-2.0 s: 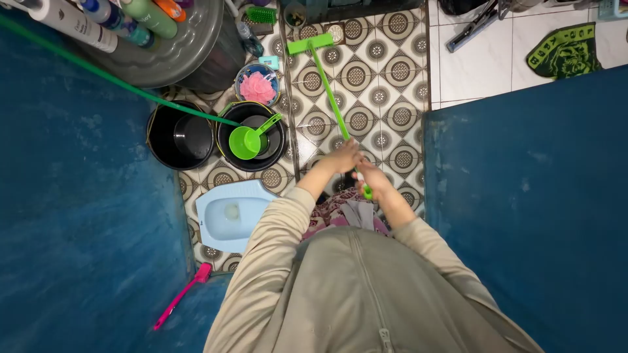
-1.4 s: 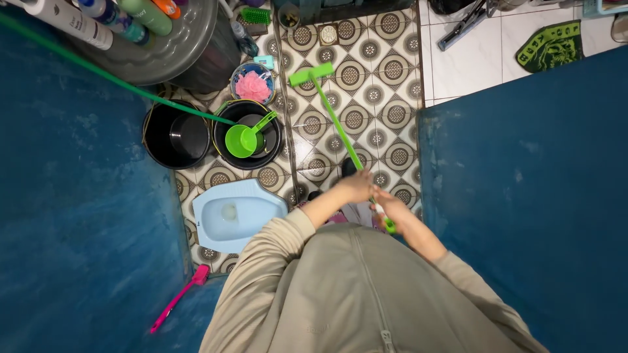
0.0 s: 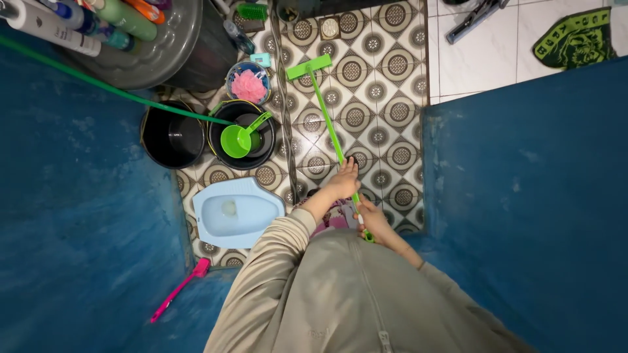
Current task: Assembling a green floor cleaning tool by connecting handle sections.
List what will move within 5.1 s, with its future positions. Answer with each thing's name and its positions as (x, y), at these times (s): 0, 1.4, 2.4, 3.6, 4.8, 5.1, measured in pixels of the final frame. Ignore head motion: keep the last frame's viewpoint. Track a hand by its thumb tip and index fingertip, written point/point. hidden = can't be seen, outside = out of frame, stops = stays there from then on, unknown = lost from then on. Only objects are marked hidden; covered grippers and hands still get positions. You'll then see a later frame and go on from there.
green long-handled floor scrubber: (335, 142) (321, 113) (315, 112) (324, 120) (355, 108) (373, 138)
left hand: (358, 182)/(355, 165) (342, 157)/(337, 149) (333, 157)/(333, 148) (342, 164)/(344, 159) (367, 151)/(368, 149) (385, 179)/(385, 182)
right hand: (360, 202)/(362, 196) (340, 165)/(338, 163) (334, 160)/(331, 157) (346, 166)/(348, 159) (371, 161)/(371, 154) (394, 194)/(394, 185)

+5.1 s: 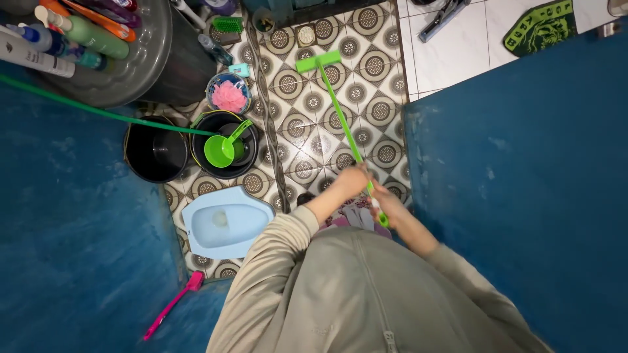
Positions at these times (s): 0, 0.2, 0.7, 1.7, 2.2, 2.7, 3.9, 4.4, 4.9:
green long-handled floor scrubber: (349, 135) (361, 162) (355, 125) (380, 151) (379, 109) (384, 86) (404, 111) (395, 67) (424, 125)
left hand: (364, 175)/(366, 177) (378, 204)/(379, 205) (367, 164)/(368, 164) (398, 202)/(402, 200) (386, 144)/(390, 142) (398, 139)/(404, 133) (420, 171)/(424, 162) (412, 135)/(412, 125) (448, 179)/(446, 178)
right hand: (373, 188)/(373, 180) (389, 222)/(390, 212) (375, 175)/(377, 167) (401, 228)/(408, 214) (389, 163)/(392, 156) (392, 154)/(396, 147) (423, 183)/(422, 178) (409, 151)/(408, 140) (455, 205)/(452, 191)

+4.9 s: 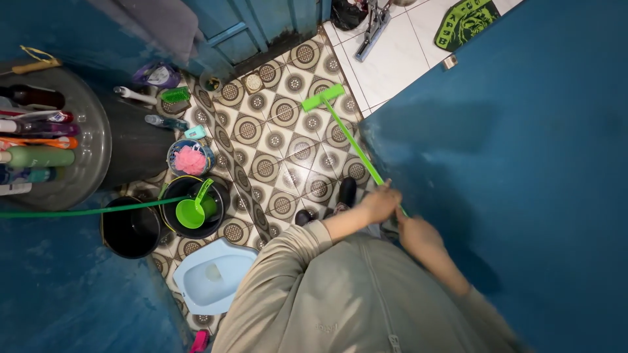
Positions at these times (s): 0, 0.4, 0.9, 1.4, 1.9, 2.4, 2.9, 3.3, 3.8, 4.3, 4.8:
green long-handled floor scrubber: (360, 154) (353, 147) (336, 103) (367, 173) (347, 161) (328, 110) (338, 183) (333, 192) (311, 129) (328, 146) (331, 178)
left hand: (398, 198)/(396, 196) (384, 196)/(385, 191) (367, 157)/(367, 148) (408, 227)/(407, 221) (379, 215)/(377, 209) (355, 164)/(356, 155) (372, 234)/(373, 229) (359, 247)/(365, 237) (343, 174)/(342, 171) (372, 194)/(366, 188) (371, 225)/(373, 218)
right hand: (402, 226)/(399, 212) (386, 223)/(385, 206) (365, 170)/(367, 164) (408, 251)/(404, 235) (374, 240)/(374, 227) (357, 179)/(357, 177) (368, 258)/(370, 249) (359, 268)/(360, 252) (340, 194)/(341, 186) (369, 212)/(366, 196) (373, 248)/(372, 233)

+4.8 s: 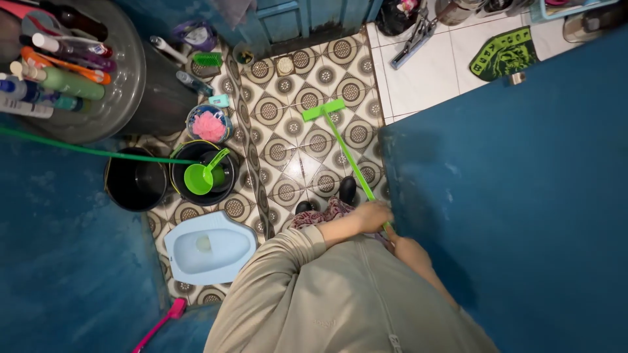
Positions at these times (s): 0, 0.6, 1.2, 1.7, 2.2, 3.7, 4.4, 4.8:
green long-handled floor scrubber: (355, 170) (330, 111) (342, 191) (314, 174) (304, 156) (276, 183) (259, 178) (252, 160)
left hand: (384, 224)/(387, 218) (357, 160)/(359, 158) (378, 243)/(381, 237) (345, 221)/(345, 218) (338, 198)/(340, 199) (312, 217)/(304, 212) (289, 211)/(286, 210) (260, 191)/(268, 185)
right hand: (386, 245)/(386, 231) (359, 177)/(358, 171) (384, 266)/(381, 248) (341, 248)/(344, 235) (337, 224)/(335, 208) (295, 244)/(305, 224) (273, 240)/(280, 221) (268, 205)/(274, 201)

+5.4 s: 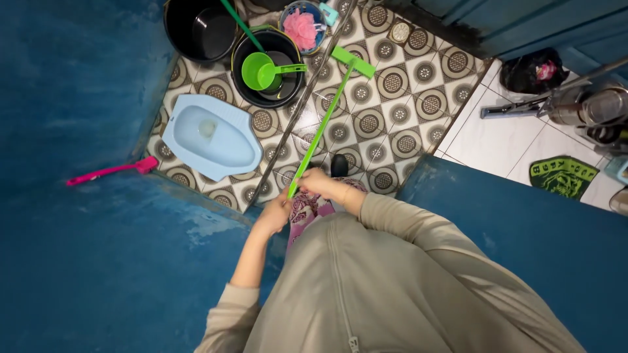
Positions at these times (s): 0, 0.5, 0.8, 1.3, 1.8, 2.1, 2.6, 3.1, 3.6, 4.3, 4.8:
green long-handled floor scrubber: (327, 120) (332, 105) (340, 83) (297, 142) (305, 136) (332, 102) (330, 114) (317, 155) (388, 107) (355, 150) (383, 144)
left hand: (290, 202)/(288, 193) (301, 181)/(302, 172) (312, 159)/(311, 148) (257, 219)/(260, 208) (266, 217)/(268, 206) (299, 177)/(299, 170) (291, 185)/(292, 176) (267, 222)/(268, 214) (337, 171)/(334, 165) (298, 211)/(299, 197) (327, 202)/(324, 196)
right hand: (296, 181)/(302, 181) (304, 161)/(309, 163) (317, 140)/(319, 138) (267, 197)/(280, 186) (274, 195)/(283, 186) (302, 161)/(308, 151) (295, 169)/(306, 156) (272, 202)/(284, 192) (340, 155)/(352, 153) (301, 189)/(311, 183) (325, 183)/(336, 178)

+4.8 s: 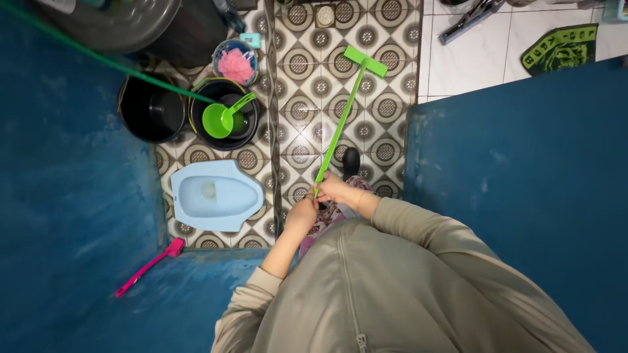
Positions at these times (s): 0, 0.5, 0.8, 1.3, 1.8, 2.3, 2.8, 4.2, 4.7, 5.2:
green long-handled floor scrubber: (342, 121) (381, 61) (374, 79) (339, 152) (369, 109) (386, 79) (347, 148) (386, 97) (357, 170) (370, 143)
left hand: (315, 199)/(313, 195) (355, 135)/(352, 134) (351, 155)/(347, 152) (304, 235)/(302, 222) (338, 185)/(335, 182) (351, 154)/(348, 151) (307, 229)/(306, 215) (359, 170)/(350, 162) (340, 228)/(341, 222) (373, 203)/(371, 196)
right hand: (314, 183)/(325, 173) (347, 125)/(356, 119) (344, 143)/(348, 133) (308, 218)/(315, 204) (334, 169)/(342, 162) (350, 138)/(360, 131) (312, 205)/(319, 194) (355, 142)/(357, 137) (341, 224)/(353, 215) (363, 195)/(354, 194)

